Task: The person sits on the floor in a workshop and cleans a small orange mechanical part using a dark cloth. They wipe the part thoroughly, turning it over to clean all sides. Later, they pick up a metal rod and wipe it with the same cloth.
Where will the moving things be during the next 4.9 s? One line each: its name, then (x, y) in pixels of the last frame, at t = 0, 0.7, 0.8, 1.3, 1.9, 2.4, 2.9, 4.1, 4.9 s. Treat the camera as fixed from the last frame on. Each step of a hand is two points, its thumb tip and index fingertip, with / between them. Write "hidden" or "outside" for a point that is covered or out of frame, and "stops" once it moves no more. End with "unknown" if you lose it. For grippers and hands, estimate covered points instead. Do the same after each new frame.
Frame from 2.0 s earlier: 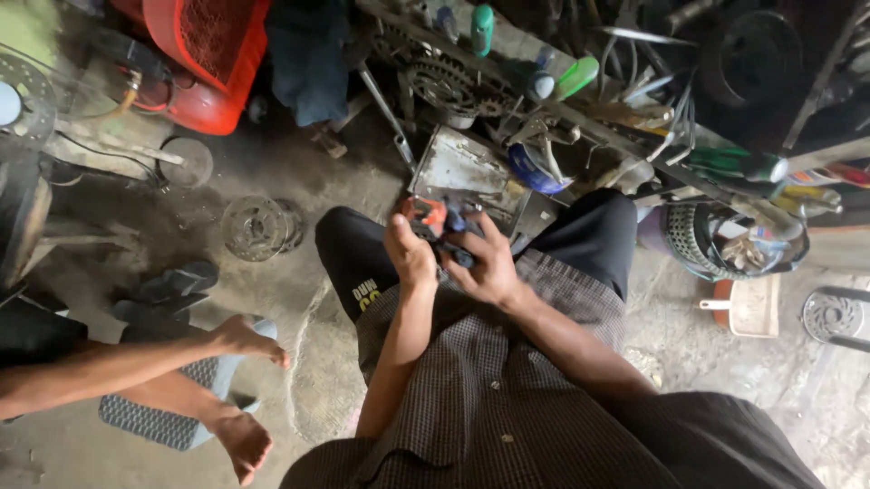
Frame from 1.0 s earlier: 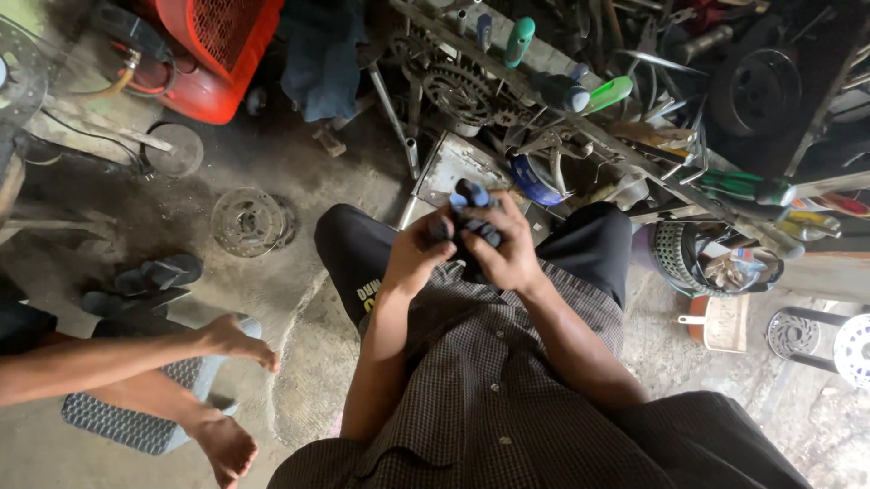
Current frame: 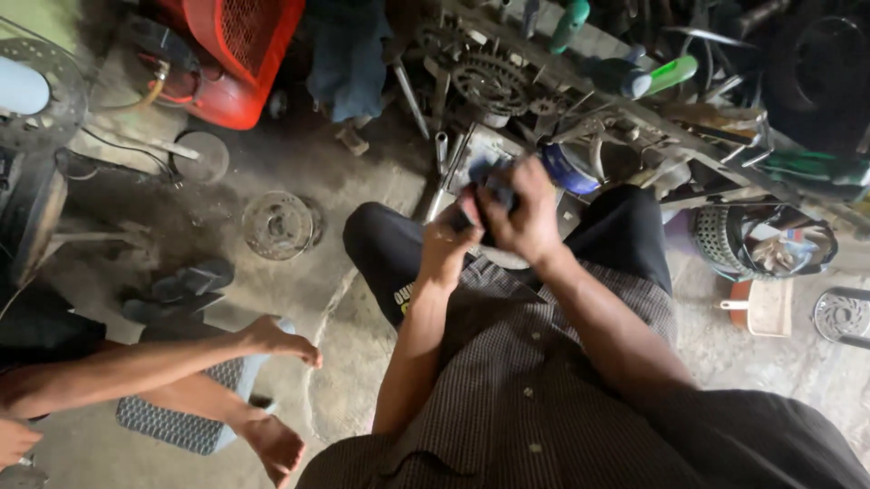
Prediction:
small orange block-shaped part with holes: (466, 211) (447, 212) (437, 209) (419, 214) (421, 215) (433, 210) (442, 218) (431, 237) (470, 238)
dark black and blue cloth: (489, 197) (485, 182) (485, 179) (445, 200) (452, 197) (478, 188) (488, 199) (470, 227) (495, 209)
left hand: (471, 224)/(464, 194) (454, 231)/(447, 198) (443, 227)/(431, 197) (401, 213)/(430, 217) (399, 214)/(429, 208) (409, 207)/(440, 214) (416, 216)/(447, 212) (426, 224)/(433, 211) (488, 269)/(451, 198)
right hand: (483, 196)/(490, 178) (477, 174)/(486, 165) (482, 171)/(489, 165) (441, 218)/(446, 199) (449, 210)/(452, 195) (479, 200)/(483, 181) (485, 224)/(483, 198) (479, 258)/(484, 235) (490, 227)/(500, 208)

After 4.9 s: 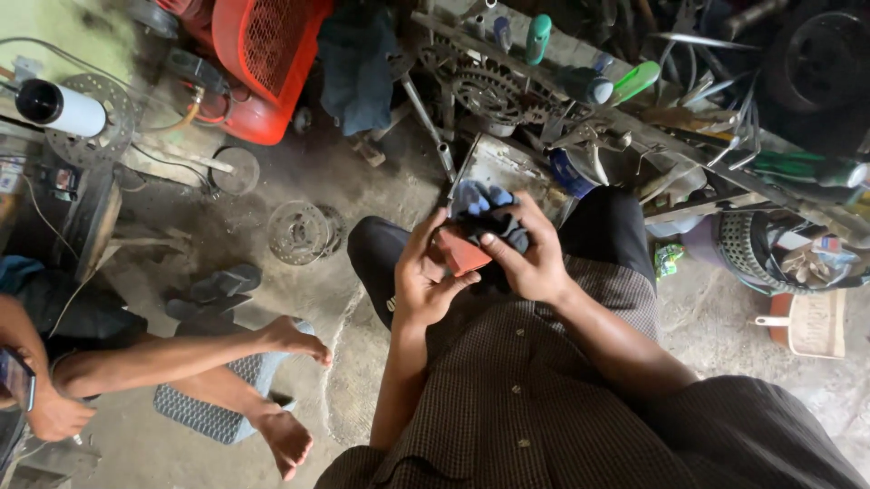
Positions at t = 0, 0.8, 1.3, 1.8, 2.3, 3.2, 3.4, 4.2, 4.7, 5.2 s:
small orange block-shaped part with holes: (459, 250) (455, 226) (480, 252) (479, 242) (471, 242) (458, 243) (463, 241) (453, 240) (457, 247) (465, 261)
dark black and blue cloth: (488, 221) (488, 232) (508, 216) (509, 207) (502, 220) (485, 229) (497, 221) (482, 238) (480, 221) (459, 249)
left hand: (476, 281)/(443, 211) (475, 262)/(455, 213) (486, 275)/(465, 217) (483, 260)/(460, 214) (482, 261)/(449, 208) (472, 259)/(438, 214) (471, 258)/(422, 206) (460, 265)/(407, 220) (473, 268)/(427, 230) (468, 265)/(427, 223)
right hand: (483, 239)/(493, 221) (488, 250)/(490, 232) (512, 216)/(520, 200) (509, 222)/(517, 202) (491, 237)/(502, 202) (483, 249)/(486, 216) (497, 223)/(498, 210) (471, 255)/(474, 236) (482, 250)/(472, 225) (482, 282)/(469, 260)

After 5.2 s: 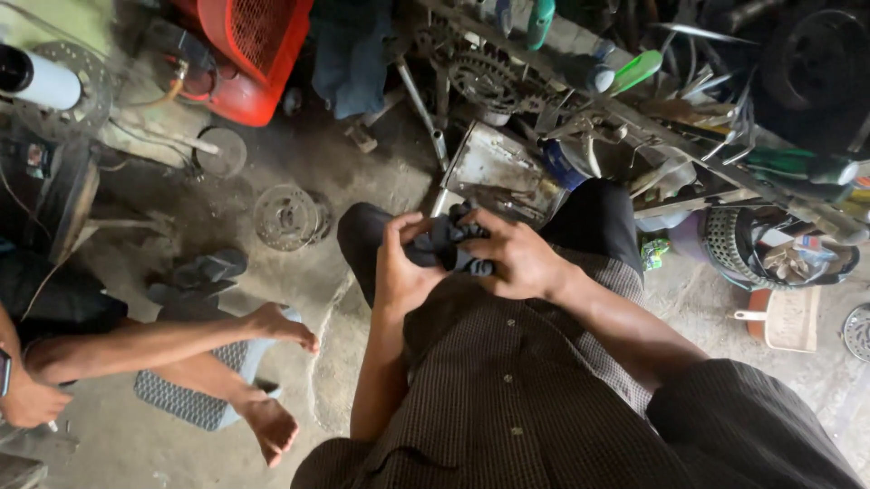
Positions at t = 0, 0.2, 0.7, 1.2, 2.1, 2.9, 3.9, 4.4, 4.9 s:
small orange block-shaped part with holes: (458, 254) (461, 260) (443, 242) (426, 225) (441, 231) (433, 233) (428, 235) (426, 236) (435, 247)
dark black and blue cloth: (453, 240) (478, 211) (461, 229) (483, 228) (487, 227) (496, 228) (459, 218) (462, 238) (481, 227)
left hand: (460, 257)/(419, 214) (470, 275)/(427, 219) (455, 256)/(412, 204) (433, 231)/(401, 203) (427, 239)/(416, 218) (425, 250)/(414, 203) (441, 250)/(425, 225) (408, 232)/(422, 211) (411, 227)/(434, 218)
right hand: (475, 274)/(462, 252) (485, 228)/(486, 207) (470, 266)/(464, 240) (482, 260)/(483, 241) (466, 244)/(474, 219) (491, 223)/(494, 215) (461, 254)/(473, 210) (448, 251)/(454, 214) (480, 227)/(479, 207)

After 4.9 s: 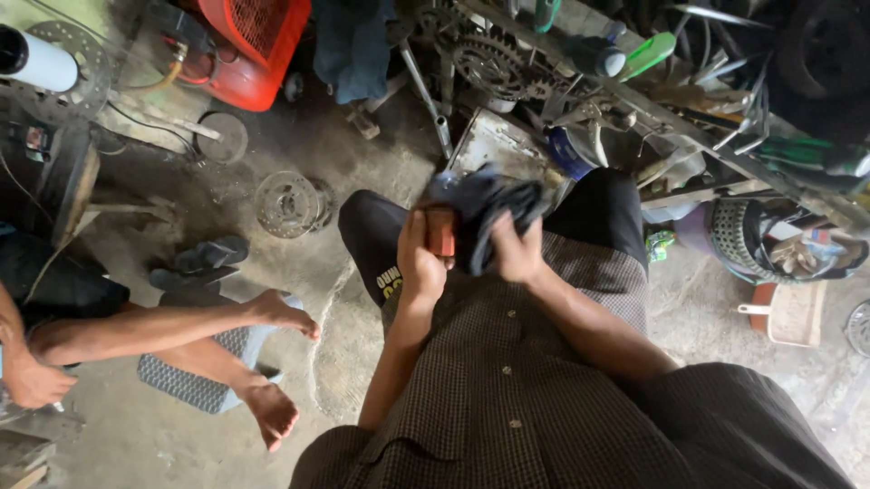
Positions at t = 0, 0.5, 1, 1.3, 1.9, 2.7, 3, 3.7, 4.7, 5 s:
dark black and blue cloth: (489, 213) (489, 207) (478, 204) (484, 217) (493, 208) (489, 213) (480, 221) (467, 207) (492, 205) (477, 206)
left hand: (418, 212)/(442, 203) (465, 232)/(464, 218) (439, 213)/(439, 208) (421, 210)/(438, 207) (418, 200)/(437, 201) (466, 241)/(453, 226) (453, 233)/(450, 218) (437, 215)/(460, 212) (461, 244)/(443, 197) (461, 239)/(445, 193)
right hand: (489, 214)/(488, 193) (488, 195)/(484, 200) (472, 205)/(472, 198) (476, 221)/(475, 212) (500, 204)/(492, 188) (487, 223)/(487, 205) (471, 234)/(477, 198) (466, 232)/(471, 211) (496, 207)/(495, 198) (467, 245)/(474, 214)

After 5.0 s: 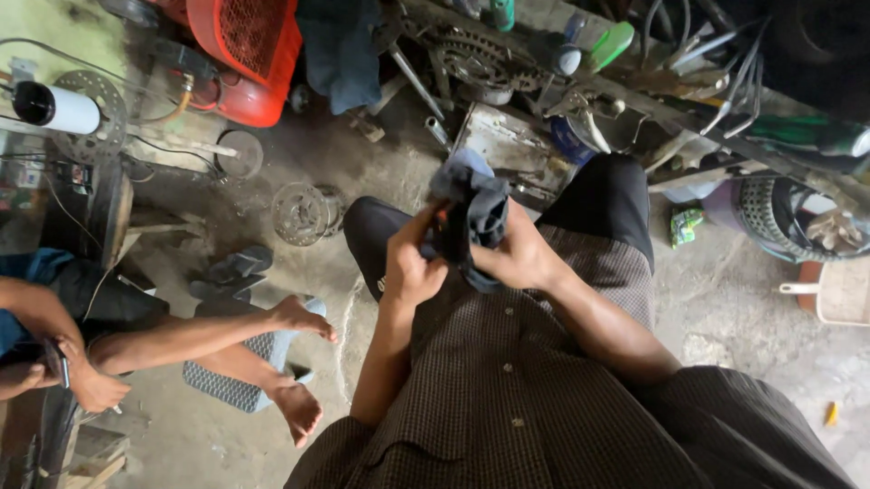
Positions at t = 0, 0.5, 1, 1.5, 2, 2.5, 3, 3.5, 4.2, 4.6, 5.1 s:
small orange block-shaped part with holes: (442, 225) (450, 246) (473, 248) (485, 240) (442, 230) (446, 232) (451, 233) (455, 234) (431, 220) (417, 212) (434, 211)
dark black and blue cloth: (472, 213) (474, 207) (488, 204) (515, 168) (475, 208) (464, 218) (451, 208) (477, 175) (467, 196) (492, 199) (451, 218)
left hand: (461, 247)/(440, 203) (474, 257)/(443, 208) (485, 257)/(465, 226) (497, 263)/(473, 218) (452, 226)/(439, 214) (455, 232)/(435, 210) (464, 235)/(443, 214) (473, 244)/(444, 209) (463, 228)/(438, 204) (407, 210)/(411, 182) (429, 243)/(437, 231)
right hand: (465, 252)/(469, 221) (477, 235)/(485, 205) (498, 232)/(500, 219) (519, 198)/(517, 174) (501, 228)/(493, 205) (493, 235)/(482, 207) (487, 234)/(472, 200) (493, 202)/(492, 173) (487, 235)/(473, 187) (509, 189)/(502, 180) (462, 234)/(464, 207)

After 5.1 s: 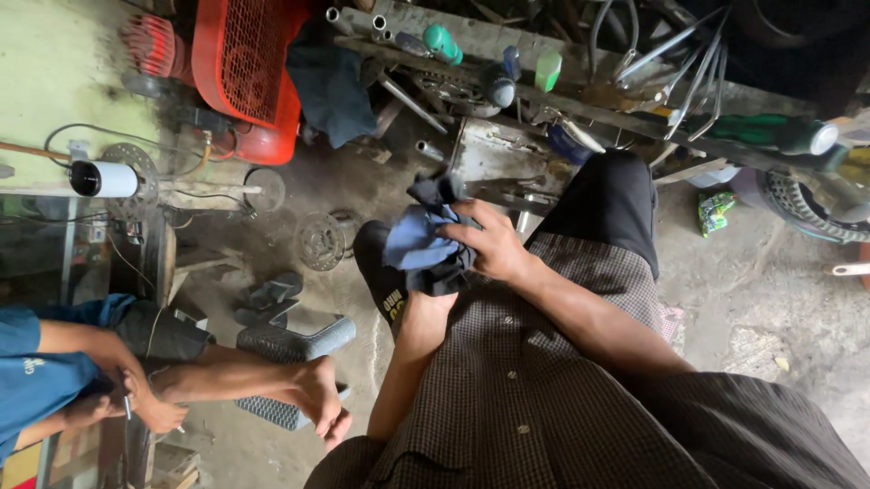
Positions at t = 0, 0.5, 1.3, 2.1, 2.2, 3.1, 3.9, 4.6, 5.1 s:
small orange block-shaped part with holes: (428, 228) (444, 225) outside (534, 58) stops
dark black and blue cloth: (432, 238) (483, 190) (483, 216) (493, 202) (493, 206) (510, 231) (509, 220) (507, 230) (507, 227)
left hand: (430, 258)/(438, 246) (420, 227)/(432, 227) (541, 17)/outside (315, 116)/(305, 105) (308, 194)/(303, 191) (352, 233)/(363, 230) (383, 228)/(381, 229) (371, 240)/(373, 239) (371, 240)/(374, 239)
right hand: (446, 250)/(442, 226) (494, 195)/(484, 196) (479, 215)/(481, 205) (487, 191)/(485, 183) (489, 187)/(491, 177) (508, 213)/(513, 211) (510, 210)/(515, 202) (508, 215)/(520, 207) (504, 218)/(513, 211)

